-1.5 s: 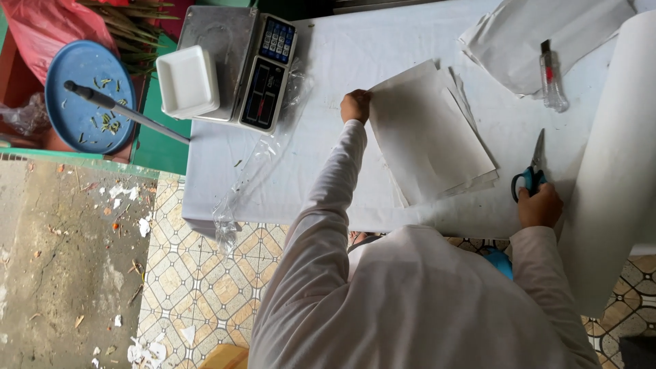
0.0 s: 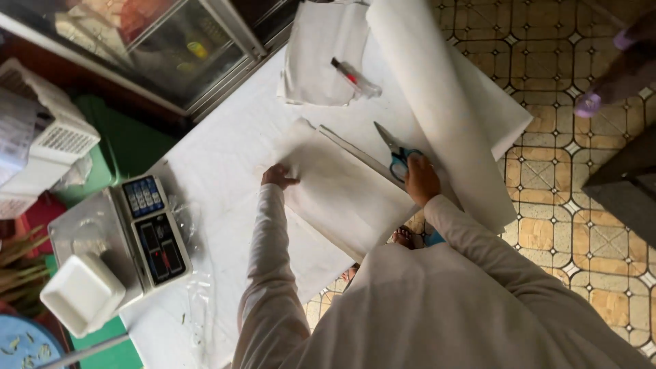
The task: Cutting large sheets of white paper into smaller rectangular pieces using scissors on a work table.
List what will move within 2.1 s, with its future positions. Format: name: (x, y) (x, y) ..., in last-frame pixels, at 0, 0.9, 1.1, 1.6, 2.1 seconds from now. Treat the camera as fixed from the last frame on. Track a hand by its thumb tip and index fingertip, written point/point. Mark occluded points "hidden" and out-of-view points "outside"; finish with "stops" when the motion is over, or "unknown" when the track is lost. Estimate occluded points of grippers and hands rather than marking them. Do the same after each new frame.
stack of cut white paper sheets: (343, 191) (339, 188) (332, 189) (295, 50) (315, 50)
blue-handled scissors: (398, 156) (386, 149) stops
clear utility knife with red slider: (354, 79) (354, 79) (352, 81) (393, 119) (391, 120)
left hand: (303, 182)/(288, 172) (305, 182)/(287, 163) (296, 179)/(286, 168) (266, 88)/(264, 100) (313, 82)/(300, 108)
right hand: (406, 172)/(410, 163) (359, 107)/(377, 77) (366, 99)/(375, 88) (403, 140)/(408, 126) (407, 138)/(414, 129)

